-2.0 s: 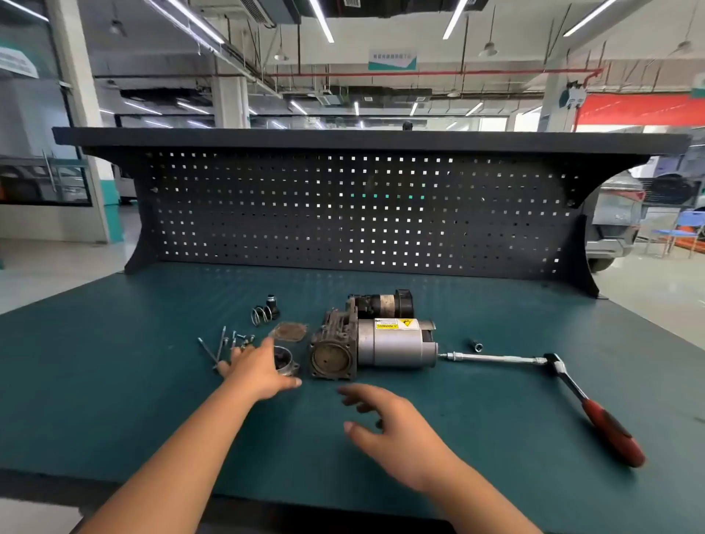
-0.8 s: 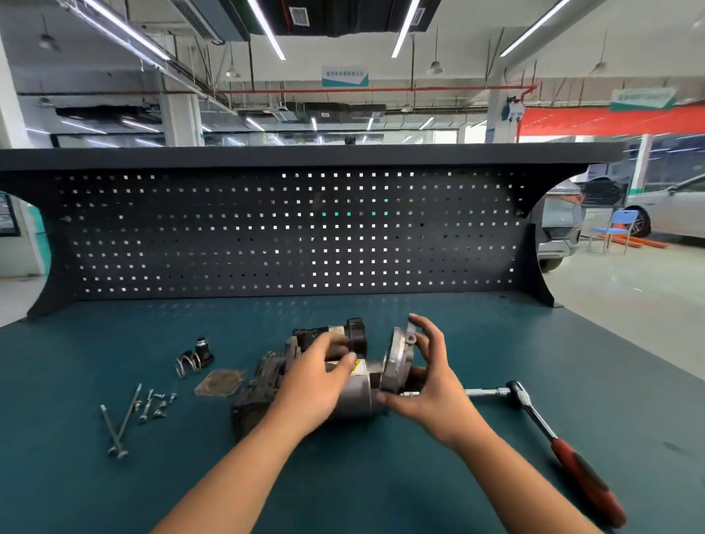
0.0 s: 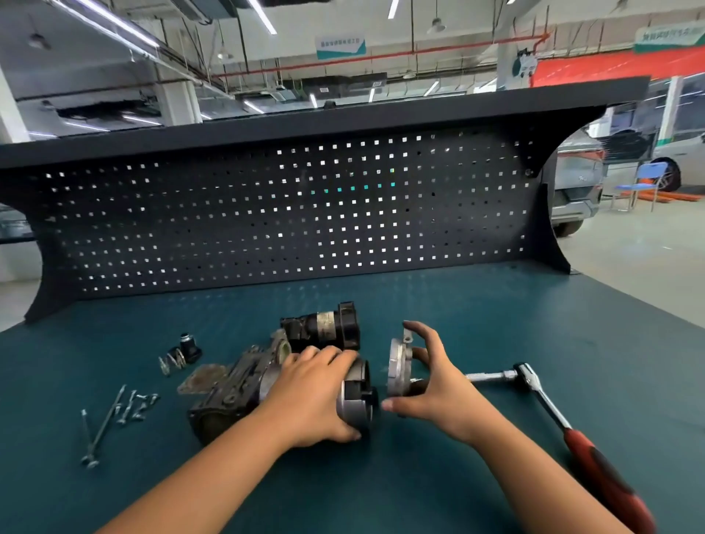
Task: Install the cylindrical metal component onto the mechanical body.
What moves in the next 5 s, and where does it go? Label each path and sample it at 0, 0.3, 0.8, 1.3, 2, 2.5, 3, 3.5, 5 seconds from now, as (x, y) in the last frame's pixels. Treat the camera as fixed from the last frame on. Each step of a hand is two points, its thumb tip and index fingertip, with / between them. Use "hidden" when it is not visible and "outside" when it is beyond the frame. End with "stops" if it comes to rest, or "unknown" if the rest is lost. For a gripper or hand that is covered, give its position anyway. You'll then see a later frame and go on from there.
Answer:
round metal end cap: (399, 369) (381, 405) (363, 407) (357, 409) (355, 406) (358, 402) (261, 301) (264, 306) (287, 301)
compressor body with silver motor cylinder: (281, 391) (267, 404) (262, 405) (261, 406) (260, 403) (265, 401) (294, 418) (295, 423) (307, 414)
left hand: (364, 432)/(360, 344) (346, 455)/(351, 362) (349, 453)/(347, 358) (348, 451)/(340, 357) (346, 441)/(340, 353) (350, 440)/(344, 348) (318, 326)/(254, 303) (196, 306)/(277, 300) (226, 326)/(312, 311)
right hand: (380, 407)/(397, 323) (365, 456)/(379, 357) (337, 456)/(364, 358) (336, 467)/(359, 354) (330, 461)/(353, 355) (339, 440)/(362, 347) (263, 322)/(268, 288) (308, 284)/(292, 285) (359, 279)/(305, 276)

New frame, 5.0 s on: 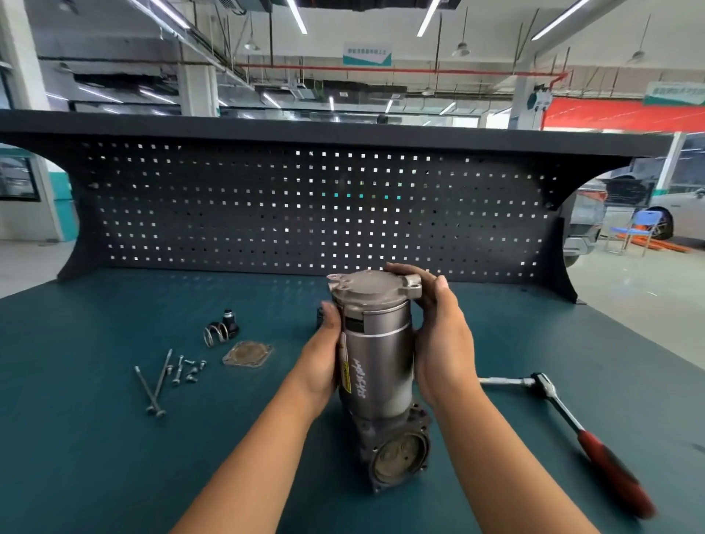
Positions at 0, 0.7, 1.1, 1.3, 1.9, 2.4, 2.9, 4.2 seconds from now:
round metal end cap: (372, 288) (378, 287) (368, 288) (335, 295) (342, 294) (381, 288) (380, 288) (376, 289)
compressor body with silver motor cylinder: (380, 385) (384, 385) (375, 384) (361, 388) (363, 384) (382, 383) stops
long steel bolt: (149, 391) (149, 391) (149, 391) (149, 391) (142, 389) (148, 379) (274, 238) (417, 207)
left hand: (345, 301)/(386, 300) (403, 362)/(378, 313) (325, 349)/(321, 344) (185, 387)/(171, 385) (174, 398)/(145, 413) (146, 387)/(130, 405) (204, 186)/(223, 210) (418, 120)/(430, 128)
right hand: (437, 278)/(392, 270) (385, 399)/(396, 352) (360, 412)/(383, 357) (344, 415)/(371, 354) (353, 416)/(375, 364) (372, 413)/(395, 366) stops

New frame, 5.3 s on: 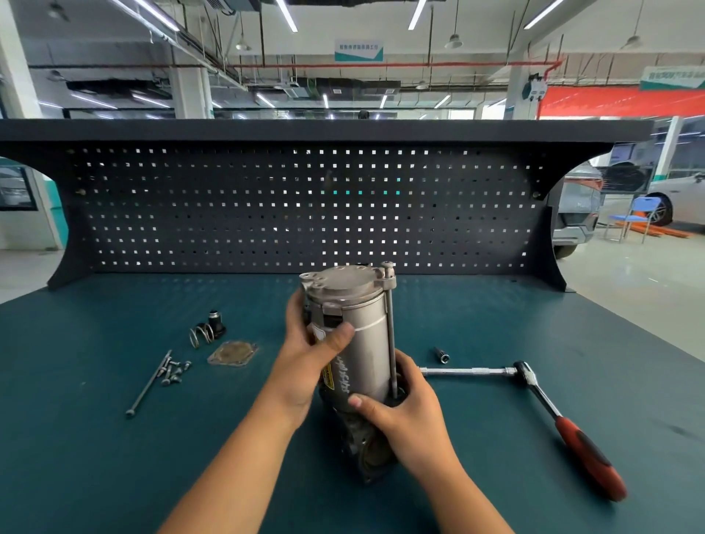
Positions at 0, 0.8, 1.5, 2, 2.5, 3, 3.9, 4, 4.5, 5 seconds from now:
round metal end cap: (346, 283) (348, 280) (347, 281) (346, 282) (347, 281) (347, 281) (347, 282) (348, 283) (324, 277) (384, 320)
compressor body with silver motor cylinder: (359, 378) (360, 377) (359, 379) (357, 381) (358, 382) (358, 381) (360, 380) (361, 380) (313, 389) (316, 395)
long steel bolt: (391, 333) (391, 333) (393, 326) (393, 328) (391, 330) (390, 330) (393, 330) (393, 330) (348, 337) (361, 391)
left hand: (369, 340)/(326, 282) (352, 352)/(332, 292) (356, 351)/(334, 293) (352, 353)/(334, 294) (355, 346)/(335, 294) (354, 349)/(333, 293) (371, 365)/(341, 306) (372, 363)/(341, 303) (327, 360)/(315, 295) (362, 400)/(362, 295)
right hand: (347, 405)/(369, 351) (386, 367)/(397, 370) (391, 359)/(396, 364) (413, 324)/(410, 322) (385, 255)/(372, 263) (394, 258)/(385, 253) (393, 431)/(393, 375) (376, 437)/(369, 393) (309, 454)/(320, 423) (376, 341)/(364, 280)

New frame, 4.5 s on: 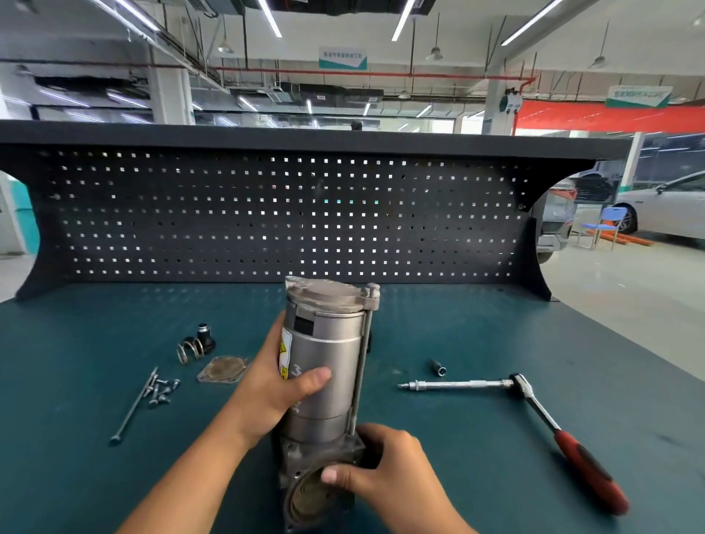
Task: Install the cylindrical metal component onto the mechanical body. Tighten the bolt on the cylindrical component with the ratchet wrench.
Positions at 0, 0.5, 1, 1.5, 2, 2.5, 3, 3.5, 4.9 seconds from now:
round metal end cap: (331, 295) (395, 340) (409, 417) (412, 429) (412, 439) (417, 458) (416, 458) (415, 462) (412, 466)
compressor body with silver motor cylinder: (321, 413) (328, 422) (311, 433) (322, 433) (316, 434) (318, 432) (318, 433) (315, 434) (310, 431)
long steel bolt: (362, 361) (387, 424) (365, 465) (372, 473) (260, 489) stops
red-handled ratchet wrench with extension: (540, 410) (540, 410) (540, 410) (540, 410) (560, 418) (548, 416) (629, 424) (636, 435) (622, 429)
left hand: (341, 386)/(320, 313) (374, 424)/(371, 314) (359, 449)/(388, 371) (375, 462)/(393, 374) (420, 472)/(417, 416) (431, 408)/(426, 401) (424, 409)/(448, 412) (428, 406)/(445, 411) (426, 429)/(430, 394)
right hand: (318, 482)/(326, 447) (390, 364)/(374, 299) (402, 431)/(400, 378) (403, 437)/(408, 393) (564, 429)/(507, 399) (573, 473)/(533, 456) (629, 324)/(654, 349) (620, 330)/(650, 350) (608, 327)/(640, 347)

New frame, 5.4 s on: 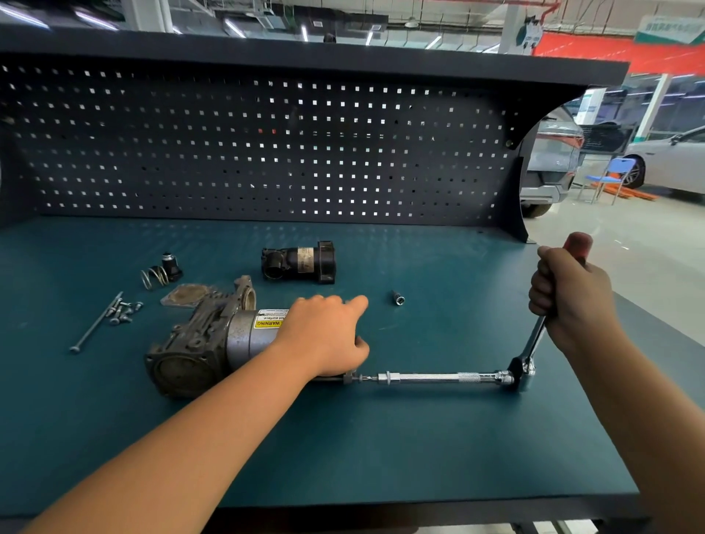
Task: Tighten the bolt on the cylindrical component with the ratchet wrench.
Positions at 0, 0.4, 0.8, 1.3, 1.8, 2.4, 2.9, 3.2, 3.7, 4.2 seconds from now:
round metal end cap: (348, 377) (293, 376) (247, 373) (243, 372) (238, 340) stops
compressor body with silver motor cylinder: (245, 340) (183, 340) (135, 338) (126, 339) stops
red-handled ratchet wrench with extension: (532, 344) (465, 331) (414, 326) (406, 326) (420, 359) (420, 360) (417, 349) (416, 350) (417, 344) (413, 339)
left hand: (360, 333)/(355, 311) (305, 332)/(303, 308) (260, 326)/(263, 304) (251, 310)/(249, 311) (403, 387)/(386, 368) (426, 400)/(394, 382) (421, 394)/(397, 371) (420, 392)/(400, 368) (423, 390)/(401, 369) (423, 388)/(398, 374)
right hand: (537, 253)/(561, 271) (452, 227)/(471, 253) (393, 222)/(408, 252) (397, 217)/(412, 250) (417, 263)/(447, 307) (448, 304)/(413, 291) (421, 380)/(416, 376) (421, 373)/(416, 378) (417, 369)/(418, 369) (421, 265)/(410, 261)

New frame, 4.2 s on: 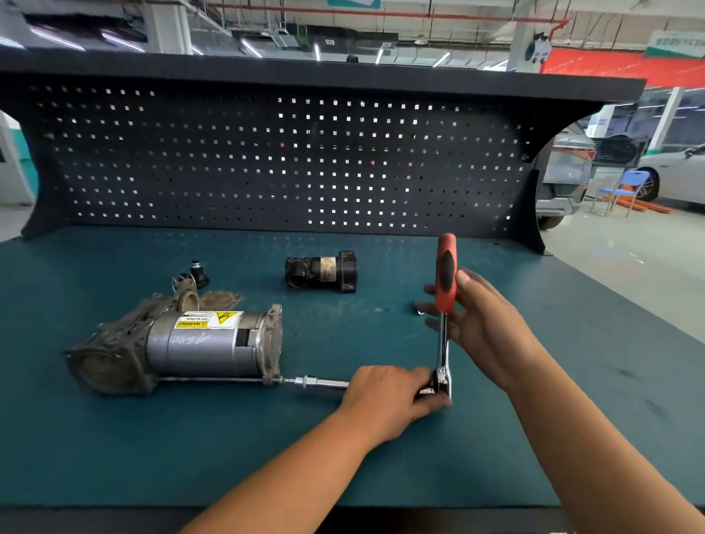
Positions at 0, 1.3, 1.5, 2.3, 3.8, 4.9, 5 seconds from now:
red-handled ratchet wrench with extension: (443, 346) (447, 360) (445, 343) (443, 386) (439, 388) (441, 356) (446, 361)
left hand: (451, 395)/(424, 381) (438, 396)/(401, 380) (442, 400)/(399, 383) (410, 382)/(398, 385) stops
right hand: (450, 274)/(438, 270) (432, 279)/(456, 304) (422, 231)/(426, 255) (418, 332)/(443, 350) (423, 335)/(438, 342) (410, 277)/(423, 288) (420, 270)/(439, 287)

